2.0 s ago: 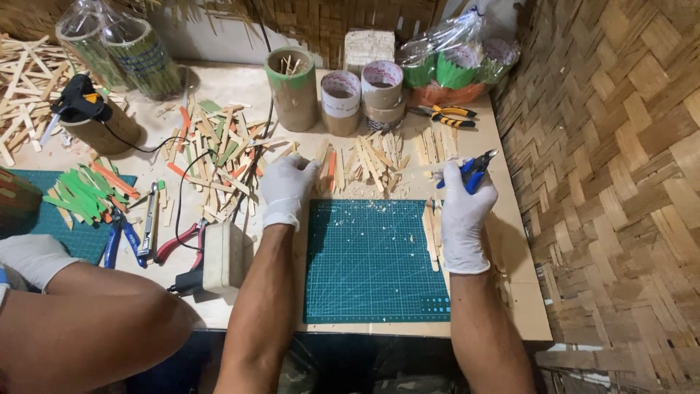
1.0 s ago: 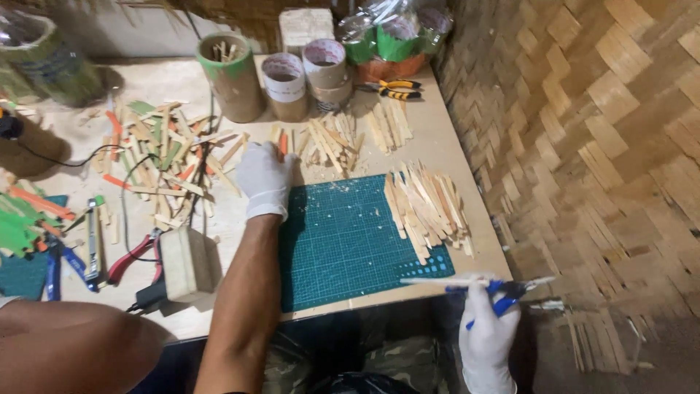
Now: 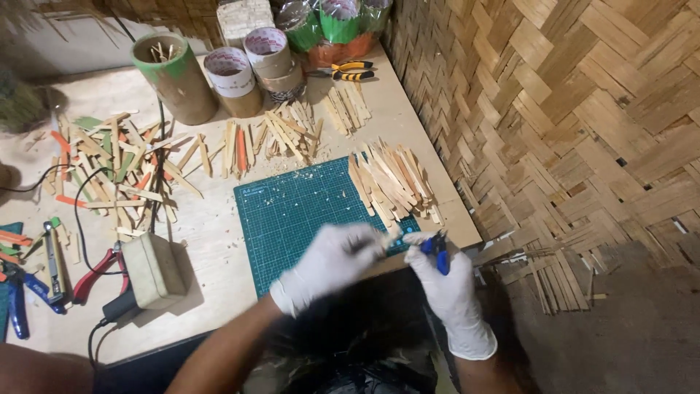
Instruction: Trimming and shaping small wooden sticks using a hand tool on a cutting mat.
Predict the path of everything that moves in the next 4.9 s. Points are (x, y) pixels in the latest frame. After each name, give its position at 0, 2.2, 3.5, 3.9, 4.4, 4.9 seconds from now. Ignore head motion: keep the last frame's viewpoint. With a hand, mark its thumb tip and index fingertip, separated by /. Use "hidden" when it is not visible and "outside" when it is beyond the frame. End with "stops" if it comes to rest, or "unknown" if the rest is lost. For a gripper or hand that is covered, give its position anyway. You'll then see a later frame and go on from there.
blue-handled cutters: (439, 251) (435, 239) (425, 213) (326, 154) (345, 112) (351, 111)
long pale wooden stick: (398, 240) (306, 166) (324, 171) (308, 161) (324, 116) (334, 94)
left hand: (377, 247)/(380, 251) (308, 160)/(276, 117) (324, 168)/(324, 162) (306, 155)/(303, 151) (275, 141)/(273, 142) (290, 136)/(277, 129)
right hand: (404, 254)/(405, 245) (407, 242)/(411, 227) (397, 216)/(406, 209) (306, 164)/(311, 160) (318, 117)/(327, 125) (335, 106)/(340, 102)

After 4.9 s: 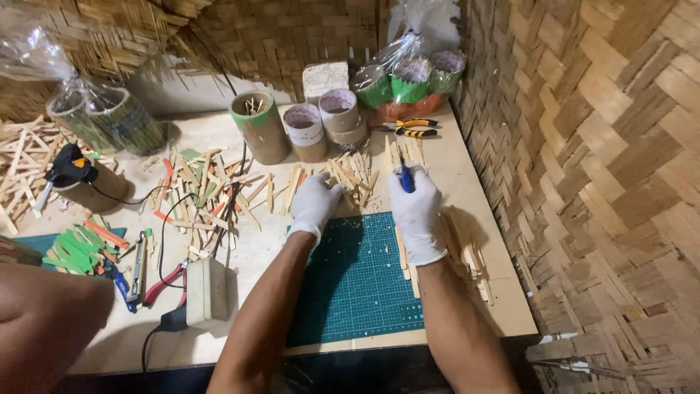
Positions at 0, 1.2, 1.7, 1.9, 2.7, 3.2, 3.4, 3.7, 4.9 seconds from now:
blue-handled cutters: (406, 176) (363, 199) (360, 202) (358, 202) (366, 198) (361, 204) (361, 205) (363, 200) (353, 209)
flat wooden craft stick: hidden (332, 214) (339, 216) (339, 216) (340, 208) (342, 212) (342, 214) (339, 213) (311, 203)
left hand: (344, 190)/(334, 182) (329, 210)/(328, 207) (338, 217)/(336, 209) (336, 218)/(334, 209) (343, 221)/(340, 220) (350, 226)/(348, 221) (352, 227)/(349, 221) (342, 222)/(341, 218) (299, 190)/(305, 190)
right hand: (390, 170)/(396, 167) (341, 208)/(351, 211) (344, 217)/(350, 213) (343, 217)/(348, 213) (341, 206)/(348, 203) (338, 213)/(344, 208) (336, 214)/(342, 209) (334, 212)/(341, 204) (331, 214)/(339, 216)

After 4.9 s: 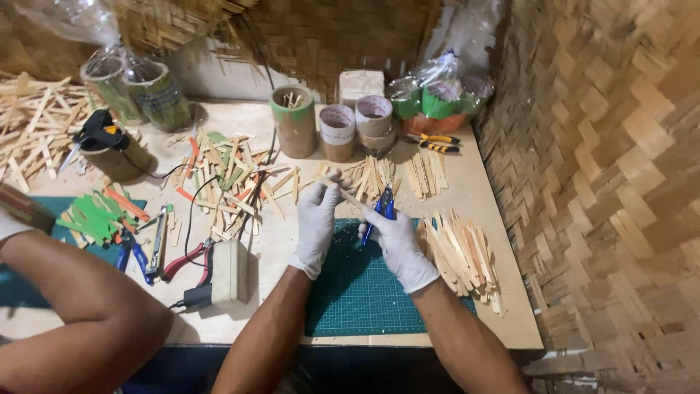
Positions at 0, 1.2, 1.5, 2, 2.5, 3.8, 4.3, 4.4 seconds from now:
blue-handled cutters: (384, 206) (383, 212) (379, 210) (382, 213) (381, 215) (378, 212) (408, 201) (406, 201)
flat wooden craft stick: (346, 195) (348, 199) (362, 199) (364, 202) stops
left hand: (338, 180)/(343, 181) (344, 191)/(352, 184) (360, 203)/(368, 196) (362, 206)/(369, 197) (364, 208)/(369, 198) (363, 209)/(372, 203) (352, 195)/(362, 191) (351, 197)/(364, 192)
right hand: (362, 207)/(369, 210) (367, 211)/(371, 218) (367, 208)/(370, 208) (370, 212)/(372, 211) (371, 215)/(378, 223) (376, 215)/(384, 224) (384, 201)/(389, 208) (383, 201)/(388, 206)

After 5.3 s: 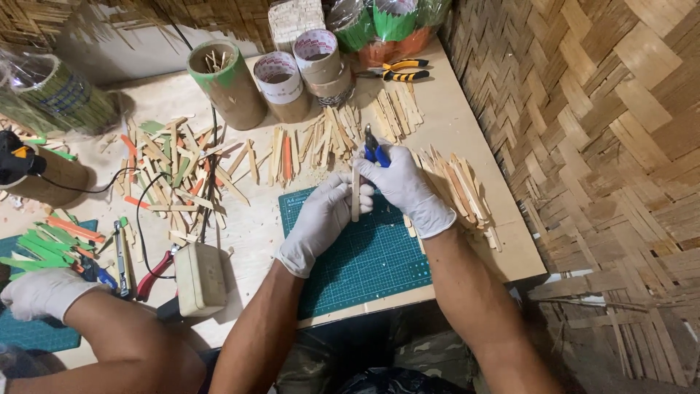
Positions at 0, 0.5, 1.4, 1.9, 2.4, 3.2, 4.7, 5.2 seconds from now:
blue-handled cutters: (374, 150) (377, 149) (363, 172) (354, 175) (373, 152) (370, 158) (347, 182) (346, 183)
flat wooden craft stick: (355, 194) (362, 194) (312, 169) (306, 169) (315, 164) (343, 178) (325, 171) (325, 171)
left hand: (348, 185)/(356, 179) (358, 189)/(370, 188) (303, 160)/(300, 171) (302, 162)/(303, 174) (309, 159)/(308, 167) (337, 187)/(346, 190) (321, 173)/(333, 172) (321, 173)/(333, 172)
right hand: (348, 155)/(360, 162) (356, 151)/(368, 156) (334, 185)/(339, 168) (330, 175)/(335, 169) (347, 161)/(356, 163) (350, 172)/(357, 174) (331, 183)/(340, 185) (332, 185)/(340, 179)

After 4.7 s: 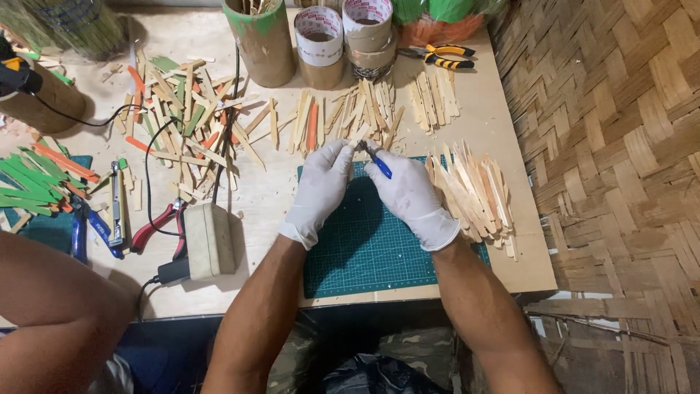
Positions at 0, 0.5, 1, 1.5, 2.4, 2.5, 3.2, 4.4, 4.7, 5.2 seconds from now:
blue-handled cutters: (377, 162) (377, 163) (376, 163) (377, 166) (374, 162) (375, 163) (385, 164) (406, 171) stops
flat wooden craft stick: (353, 147) (353, 147) (354, 146) (358, 142) (355, 143) (358, 143) (362, 142) (376, 160) stops
left hand: (350, 148)/(362, 149) (350, 148)/(361, 149) (352, 149)/(363, 153) (353, 150)/(364, 149) (352, 149)/(355, 155) (352, 148)/(356, 155) (354, 153)/(364, 152) (365, 169)/(374, 171) (365, 171)/(374, 171) (366, 173)/(372, 182)
right hand: (361, 161)/(367, 164) (364, 163)/(370, 158) (368, 168)/(372, 157) (365, 165)/(371, 160) (369, 165)/(380, 175) (371, 164)/(380, 175) (375, 168)/(385, 174) (402, 183)/(400, 168) stops

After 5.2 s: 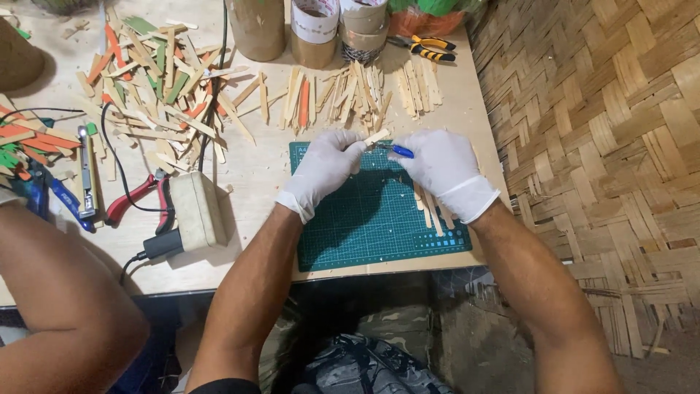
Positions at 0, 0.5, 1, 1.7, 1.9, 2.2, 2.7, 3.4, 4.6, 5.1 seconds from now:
blue-handled cutters: (399, 150) (398, 149) (398, 149) (405, 165) (414, 132) (405, 118) (429, 109) (433, 107) (370, 148) (371, 152)
flat wooden craft stick: (373, 138) (372, 138) (373, 140) (372, 134) (371, 133) (369, 134) (375, 127) (382, 125) (367, 107) (370, 106)
left hand: (363, 149)/(368, 158) (362, 146)/(370, 146) (363, 148)/(364, 154) (364, 141)/(366, 148) (361, 139)/(364, 147) (362, 139)/(364, 143) (364, 143)/(369, 117) (368, 144)/(364, 127) (355, 132)/(353, 134) (357, 133)/(357, 134)
right hand: (394, 158)/(392, 143) (396, 158)/(392, 145) (395, 160)/(407, 151) (395, 176)/(397, 157) (388, 143)/(393, 151) (378, 121)/(381, 126) (400, 110)/(405, 117) (404, 108)/(409, 115) (365, 147)/(365, 153) (363, 150)/(362, 154)

